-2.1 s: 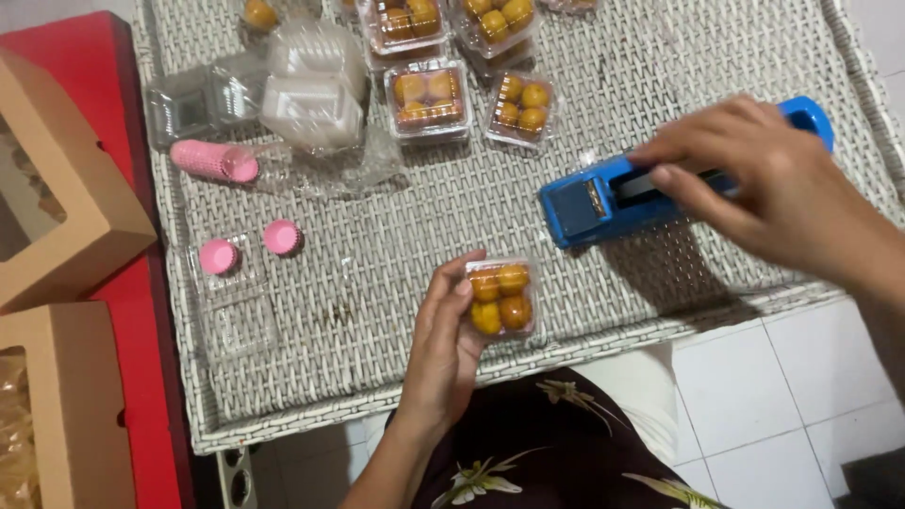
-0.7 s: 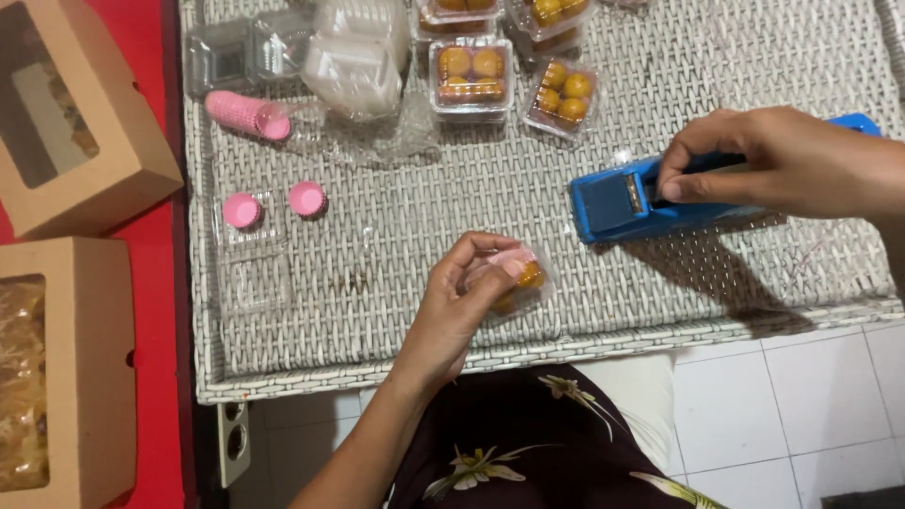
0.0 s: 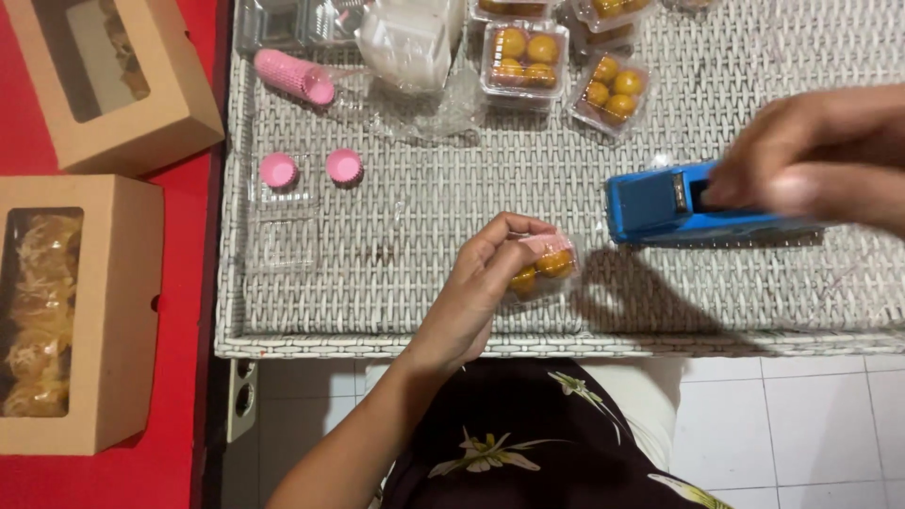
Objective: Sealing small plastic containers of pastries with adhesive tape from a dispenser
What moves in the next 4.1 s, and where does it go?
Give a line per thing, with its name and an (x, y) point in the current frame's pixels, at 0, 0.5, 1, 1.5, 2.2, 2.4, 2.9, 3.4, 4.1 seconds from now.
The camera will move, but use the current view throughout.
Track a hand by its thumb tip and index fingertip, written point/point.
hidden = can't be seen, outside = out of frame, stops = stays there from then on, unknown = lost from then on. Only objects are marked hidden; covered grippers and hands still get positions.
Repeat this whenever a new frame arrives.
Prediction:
small clear plastic container of four pastries: (539, 267) (495, 268) (489, 268) (493, 269) (496, 277) (498, 280) (497, 275) (486, 272) (481, 272)
strip of clear adhesive tape: hidden (529, 242) (521, 239) (519, 239) (536, 257) (538, 260) (534, 256) (525, 249) (519, 250)
left hand: (540, 247)/(551, 239) (496, 250)/(514, 249) (499, 248)/(510, 251) (515, 255)/(514, 251) (523, 271)/(522, 265) (527, 276)/(526, 265) (520, 273)/(519, 262) (512, 267)/(511, 264) (509, 269)/(510, 262)
right hand: (764, 190)/(752, 205) (539, 235)/(558, 263) (528, 241)/(552, 268) (526, 244)/(544, 269) (539, 257)/(549, 238) (543, 268)/(551, 241) (543, 264)/(544, 236) (533, 242)/(542, 256) (526, 252)/(553, 264)

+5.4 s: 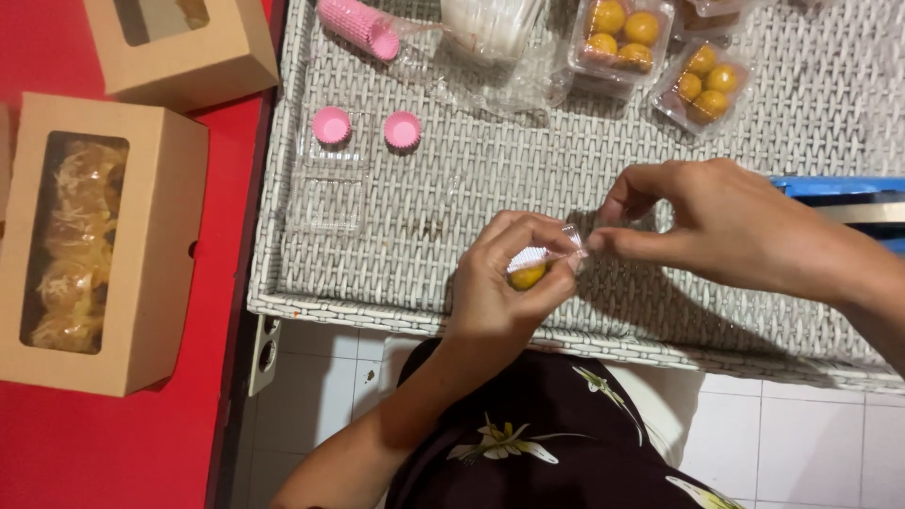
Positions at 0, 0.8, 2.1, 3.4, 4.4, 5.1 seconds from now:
small clear plastic container of four pastries: (542, 259) (543, 252) (539, 247) (545, 243) (558, 239) (578, 240)
strip of clear adhesive tape: (577, 240) (581, 233) (577, 231) (582, 223) (596, 218) (614, 228)
left hand: (569, 266)/(573, 261) (570, 260)/(576, 254) (577, 252)/(575, 245) (580, 247)/(575, 240) (591, 243)/(580, 237) (596, 253)/(589, 243)
right hand: (594, 244)/(607, 240) (599, 239)/(605, 254) (589, 251)/(614, 244) (595, 227)/(614, 249) (611, 200)/(622, 250) (630, 229)/(621, 252)

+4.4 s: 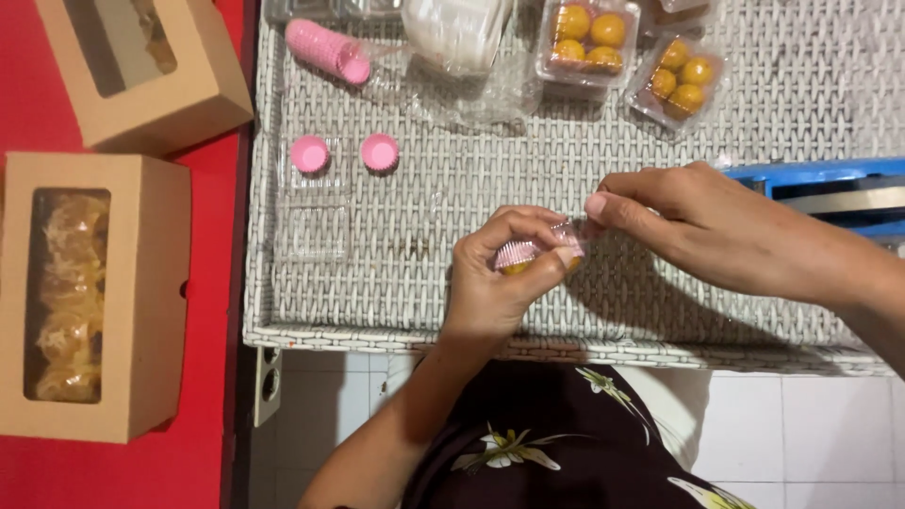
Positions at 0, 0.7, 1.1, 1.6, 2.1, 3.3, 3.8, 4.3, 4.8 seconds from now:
small clear plastic container of four pastries: (539, 252) (559, 252) (556, 254) (551, 259) (540, 258) (597, 254) (587, 255) (591, 250) (601, 249)
strip of clear adhesive tape: (577, 226) (595, 235) (589, 235) (602, 238) (573, 242) (623, 225) (629, 221) (636, 223) (648, 222)
left hand: (572, 253)/(560, 249) (578, 264)/(569, 254) (579, 263)/(568, 256) (580, 269)/(563, 259) (569, 261)/(563, 257) (586, 249)/(589, 237) (566, 239)/(559, 231) (566, 233)/(560, 227) (575, 237)/(567, 230)
right hand: (589, 208)/(607, 255) (611, 236)/(605, 258) (616, 238)/(595, 253) (622, 235)/(594, 198) (580, 261)/(586, 243) (642, 206)/(646, 237) (652, 207)/(640, 225) (652, 222)/(648, 222) (659, 231)/(660, 220)

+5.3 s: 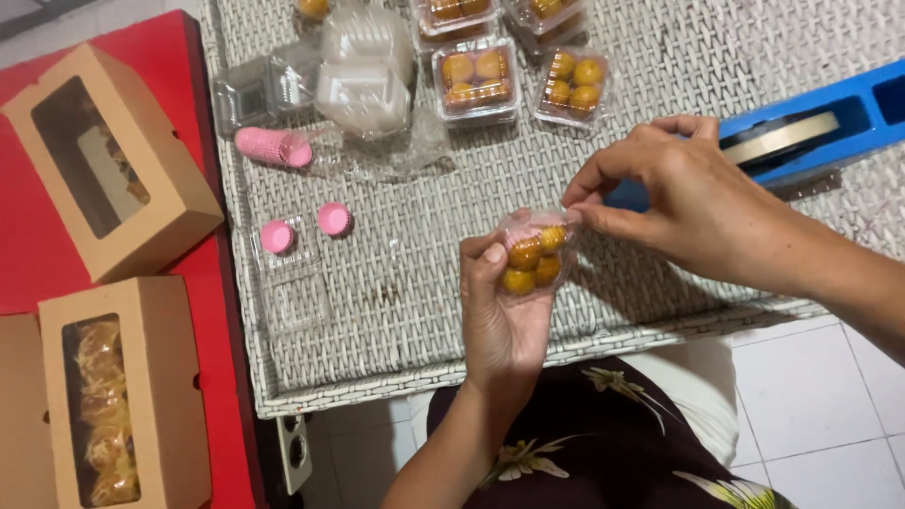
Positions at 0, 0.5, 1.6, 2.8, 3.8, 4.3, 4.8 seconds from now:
small clear plastic container of four pastries: (534, 254) (539, 260) (550, 261) (536, 271) (543, 282) (542, 267) (544, 264)
strip of clear adhesive tape: (566, 215) (570, 226) (576, 221) hidden hidden (551, 230) (574, 221)
left hand: (504, 254)/(494, 245) (506, 259)/(498, 245) (527, 263)/(540, 239) (515, 268)/(540, 242) (527, 269)/(551, 251) (517, 263)/(533, 243) (516, 271)/(535, 242)
right hand: (578, 230)/(573, 209) (575, 244)/(593, 239) (594, 235)/(583, 224) (543, 245)/(558, 237) (514, 283)/(521, 273) (552, 235)/(559, 228) (580, 209)/(598, 236)

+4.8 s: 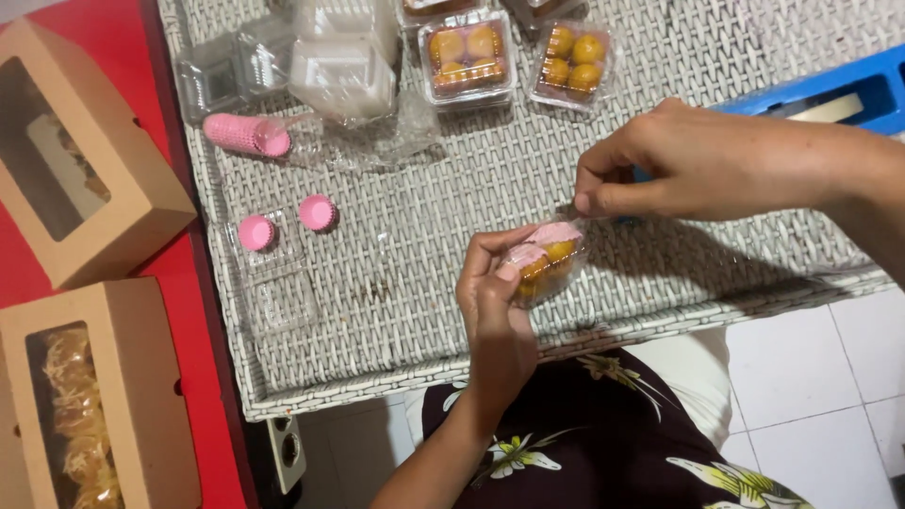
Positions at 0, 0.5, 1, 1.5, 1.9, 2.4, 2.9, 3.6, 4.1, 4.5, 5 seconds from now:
small clear plastic container of four pastries: (543, 263) (551, 258) (553, 257) (572, 249) (586, 257) (580, 252) (592, 249) (574, 256) (574, 260) (572, 259) (580, 255)
strip of clear adhesive tape: (574, 216) (577, 212) (578, 212) (584, 204) (578, 214) (576, 217) (573, 220) (570, 221) (575, 212) (599, 215) (602, 207)
left hand: (513, 272)/(532, 239) (516, 277)/(533, 239) (518, 277)/(528, 238) (544, 263)/(532, 232) (594, 260)/(569, 219) (590, 260)/(564, 221) (569, 235)/(553, 233) (561, 250)/(562, 248) stops
right hand: (581, 204)/(599, 231) (594, 216)/(595, 232) (592, 211)/(591, 230) (588, 196)/(590, 212) (581, 210)/(612, 224) (580, 208)/(611, 233) (585, 207)/(609, 228) (578, 208)/(612, 229) (583, 201)/(591, 207) (622, 189)/(624, 176) (624, 190)/(613, 189)

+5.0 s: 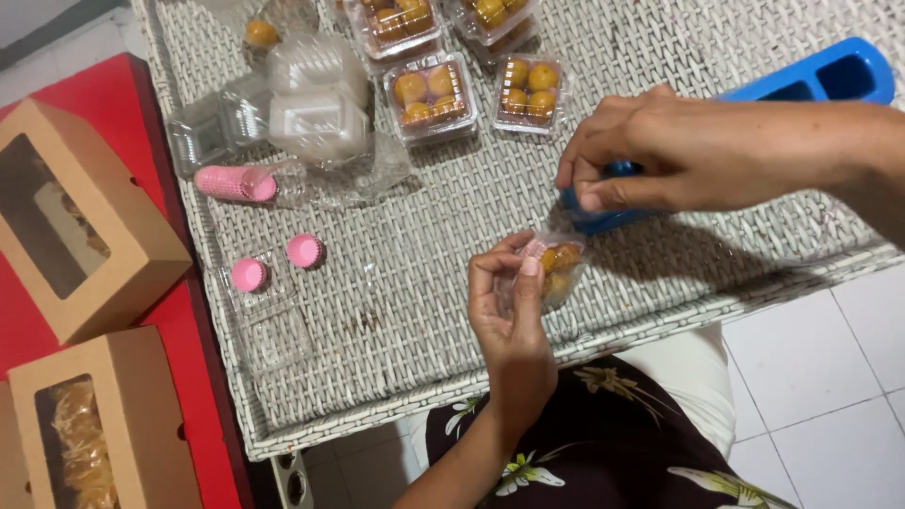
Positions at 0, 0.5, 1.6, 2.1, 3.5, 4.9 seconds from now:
small clear plastic container of four pastries: (549, 270) (525, 274) (519, 278) (514, 262) stops
strip of clear adhesive tape: (566, 223) (539, 229) (541, 238) (542, 218) stops
left hand: (529, 264)/(529, 268) (492, 282)/(489, 282) (486, 292)/(481, 291) (476, 278)/(474, 279) (468, 274)/(471, 272) (468, 266)/(468, 269)
right hand: (581, 206)/(575, 205) (544, 216)/(557, 232) (549, 244)/(545, 236) (556, 224)/(543, 218) (561, 213)/(565, 213) (556, 220)/(563, 206)

